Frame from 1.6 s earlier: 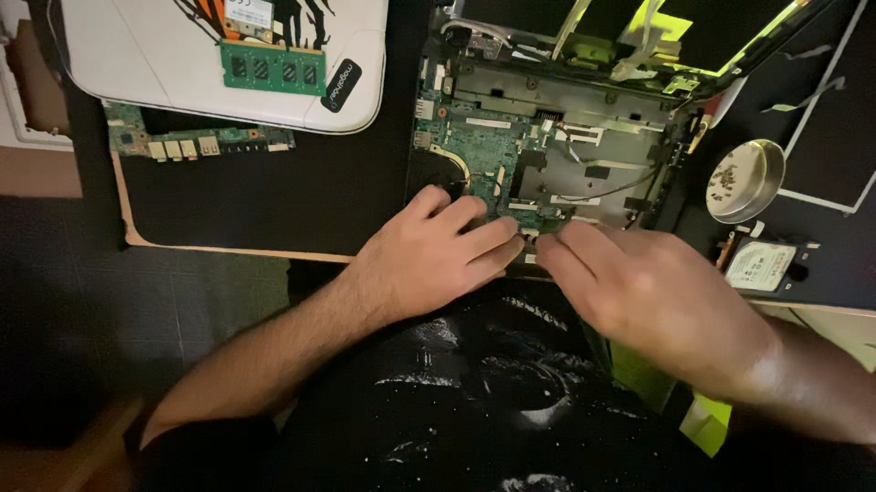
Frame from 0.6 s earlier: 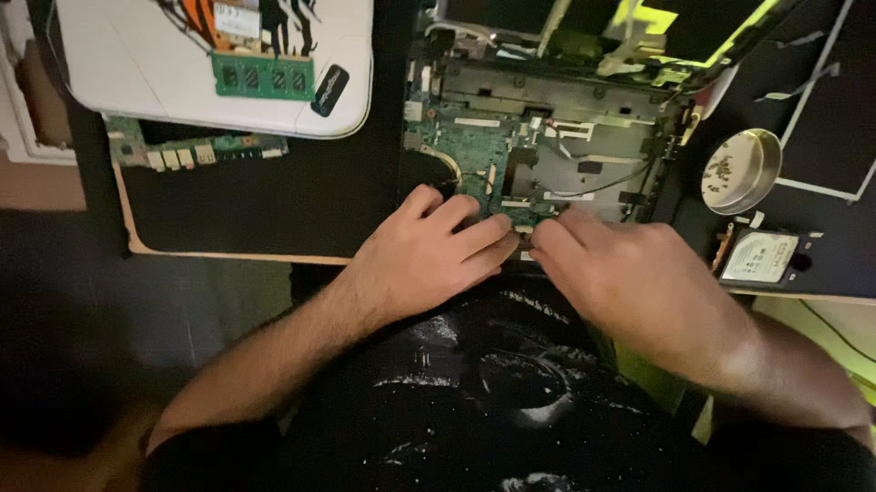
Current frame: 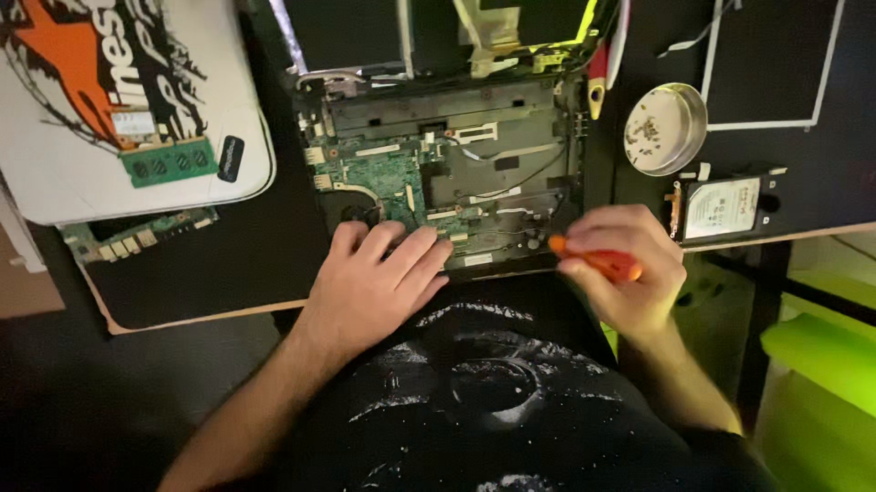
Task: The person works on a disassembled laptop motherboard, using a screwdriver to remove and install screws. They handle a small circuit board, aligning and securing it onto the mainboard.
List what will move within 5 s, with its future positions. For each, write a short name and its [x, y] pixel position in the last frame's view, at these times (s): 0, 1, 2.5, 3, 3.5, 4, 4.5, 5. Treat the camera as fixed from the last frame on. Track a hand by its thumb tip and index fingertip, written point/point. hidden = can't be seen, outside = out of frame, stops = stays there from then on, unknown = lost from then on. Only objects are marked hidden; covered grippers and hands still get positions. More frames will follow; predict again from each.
orange-handled screwdriver: [591, 256] [560, 234] [417, 255] [363, 273] [350, 275] [369, 265] stops
left hand: [443, 272]/[448, 243] [378, 278]/[361, 274] [379, 279]/[367, 265] [382, 277]/[365, 264] [373, 275]/[355, 266] stops
right hand: [551, 267]/[567, 247] [548, 229]/[571, 222] [405, 264]/[425, 257] [365, 289]/[392, 293] [339, 298]/[389, 295] [400, 280]/[374, 266] [373, 296]/[407, 282] [369, 292]/[408, 278]

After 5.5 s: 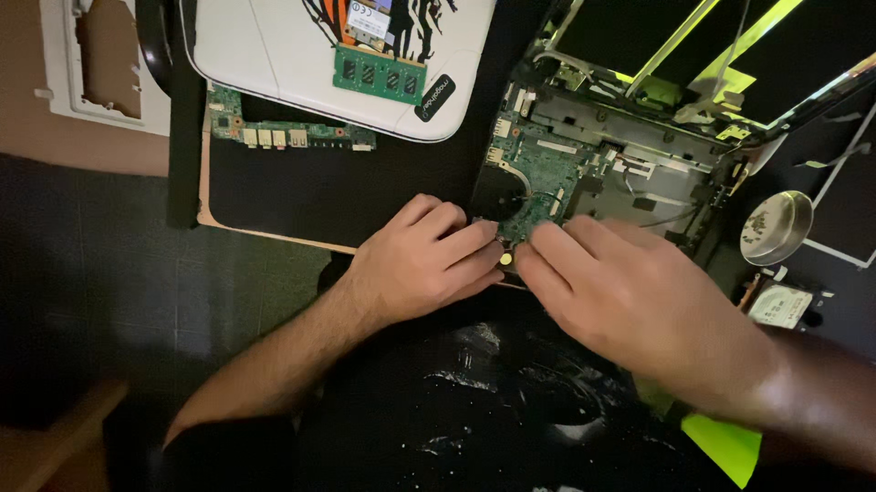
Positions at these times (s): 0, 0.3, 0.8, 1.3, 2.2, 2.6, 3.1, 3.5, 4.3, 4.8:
orange-handled screwdriver: hidden hidden hidden [522, 254] [524, 249] [527, 250] hidden hidden [636, 300] [697, 263]
left hand: [505, 263]/[494, 246] [507, 262]/[493, 248] [506, 266]/[494, 247] [506, 265]/[492, 248] [505, 265]/[495, 244] [506, 269]/[497, 243] [508, 265]/[492, 243] [506, 264]/[492, 240] [505, 264]/[509, 243] outside
right hand: [549, 258]/[549, 272] [554, 258]/[553, 278] [564, 256]/[559, 278] [540, 267]/[558, 273] [542, 266]/[526, 249] [541, 271]/[526, 255] [557, 249]/[555, 283] [562, 262]/[550, 284] [643, 306]/[663, 312] [707, 269]/[725, 267]

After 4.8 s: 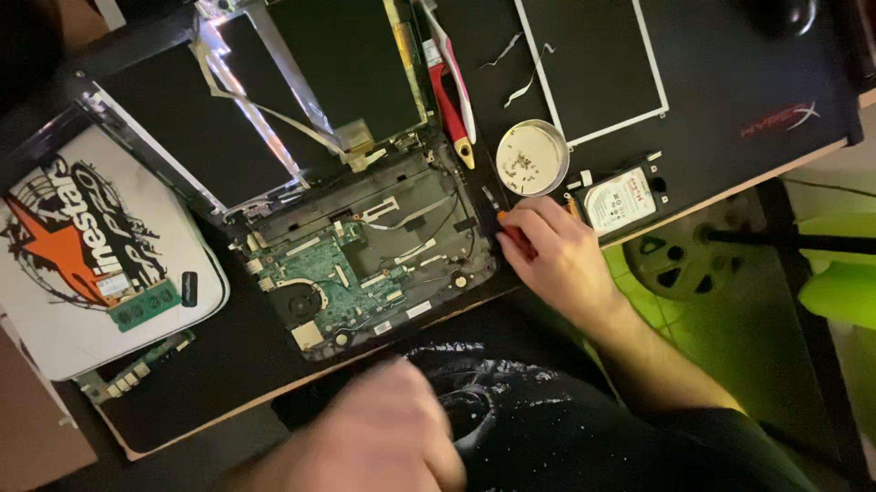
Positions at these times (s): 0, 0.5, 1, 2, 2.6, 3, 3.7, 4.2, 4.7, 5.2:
L-shaped green circuit board with ports: [137, 369] [137, 369] [137, 369] [137, 369] [137, 369] [147, 369] [200, 391] [387, 269] [379, 212] [395, 210]
right hand: [503, 228]/[508, 220] [500, 242]/[507, 241] [489, 254]/[498, 257] [459, 297]/[476, 287] [444, 320]/[459, 314] [430, 332]/[446, 326] [426, 336]/[439, 334] [403, 279]/[399, 267] [413, 195]/[395, 189] [602, 168]/[599, 158]

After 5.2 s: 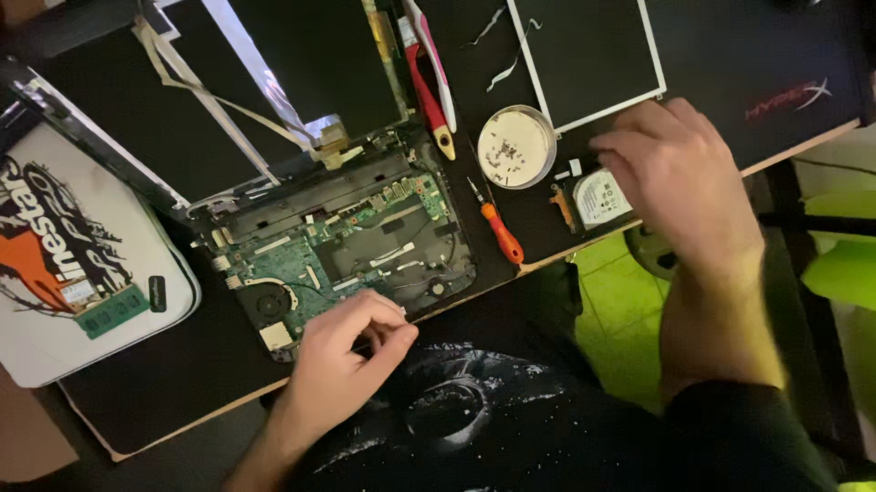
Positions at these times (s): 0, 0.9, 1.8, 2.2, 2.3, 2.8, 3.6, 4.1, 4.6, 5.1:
L-shaped green circuit board with ports: [383, 204] [383, 204] [378, 204] [420, 231] [427, 256] [433, 251] [411, 340] [401, 342] [399, 340] [402, 333]
short black ribbon cable with white ends: [569, 171] [546, 275] [297, 326] [287, 323] [295, 321] [329, 312] [335, 330] [336, 326] [343, 323] [348, 315]
left hand: [411, 328]/[403, 339] [434, 335]/[436, 295] [307, 328]/[312, 317] [299, 321]/[301, 317] [302, 319]/[304, 315] [332, 313]/[340, 305] [351, 337]/[353, 335] [350, 331]/[349, 335] [348, 323]/[343, 313] [345, 310]/[348, 310]
right hand: [600, 154]/[598, 143] [552, 260]/[541, 258] [391, 200]/[385, 190] [415, 246]/[412, 237] [422, 261]/[424, 259] [417, 278]/[424, 240] [405, 319]/[383, 357] [400, 319]/[376, 353] [393, 323]/[377, 357] [396, 315]/[378, 346]

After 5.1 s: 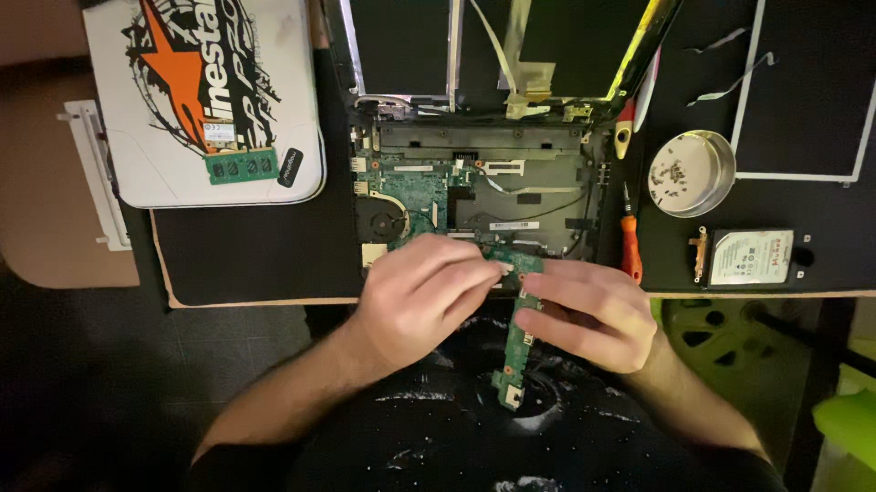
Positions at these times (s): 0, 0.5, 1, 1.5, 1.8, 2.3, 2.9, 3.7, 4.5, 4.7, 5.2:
L-shaped green circuit board with ports: [524, 310] [521, 313] [518, 314] [520, 317] [517, 317] [516, 315] [515, 319] [507, 330] stops
left hand: [493, 267]/[504, 269] [494, 282]/[507, 274] [487, 285]/[499, 285] [483, 289]/[500, 286] [485, 287]/[498, 286] [500, 286]/[499, 283] [491, 283]/[494, 276] [476, 290]/[480, 292] [471, 288]/[481, 294] [468, 285]/[478, 291] [478, 284]/[478, 300]
right hand: [539, 293]/[512, 314] [536, 297]/[511, 315] [534, 300]/[504, 319] [538, 304]/[509, 325] [532, 310]/[508, 328] [533, 302]/[504, 323] [525, 324]/[512, 329] [520, 345]/[504, 339] stops

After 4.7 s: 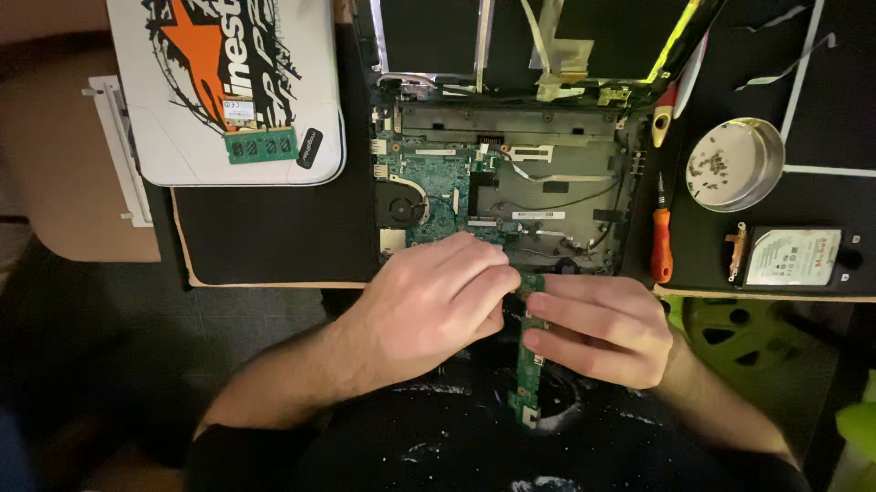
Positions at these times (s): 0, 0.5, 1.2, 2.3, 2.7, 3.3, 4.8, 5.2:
L-shaped green circuit board with ports: [531, 325] [532, 327] [612, 303] [615, 183] stops
short black ribbon cable with white ends: hidden hidden [558, 253] [535, 224] [542, 223] [544, 229] hidden hidden
left hand: [490, 276]/[501, 282] [500, 275]/[500, 291] [520, 303]/[519, 220] [506, 230]/[523, 230] [517, 237]/[531, 232] outside [552, 245]/[582, 218] [548, 251]/[584, 217]
right hand: [543, 338]/[528, 336] [536, 338]/[526, 335] [607, 290]/[606, 279] [620, 214]/[651, 181] [617, 212]/[615, 190] [601, 203]/[612, 185] [579, 258]/[596, 255] [585, 246]/[592, 258]

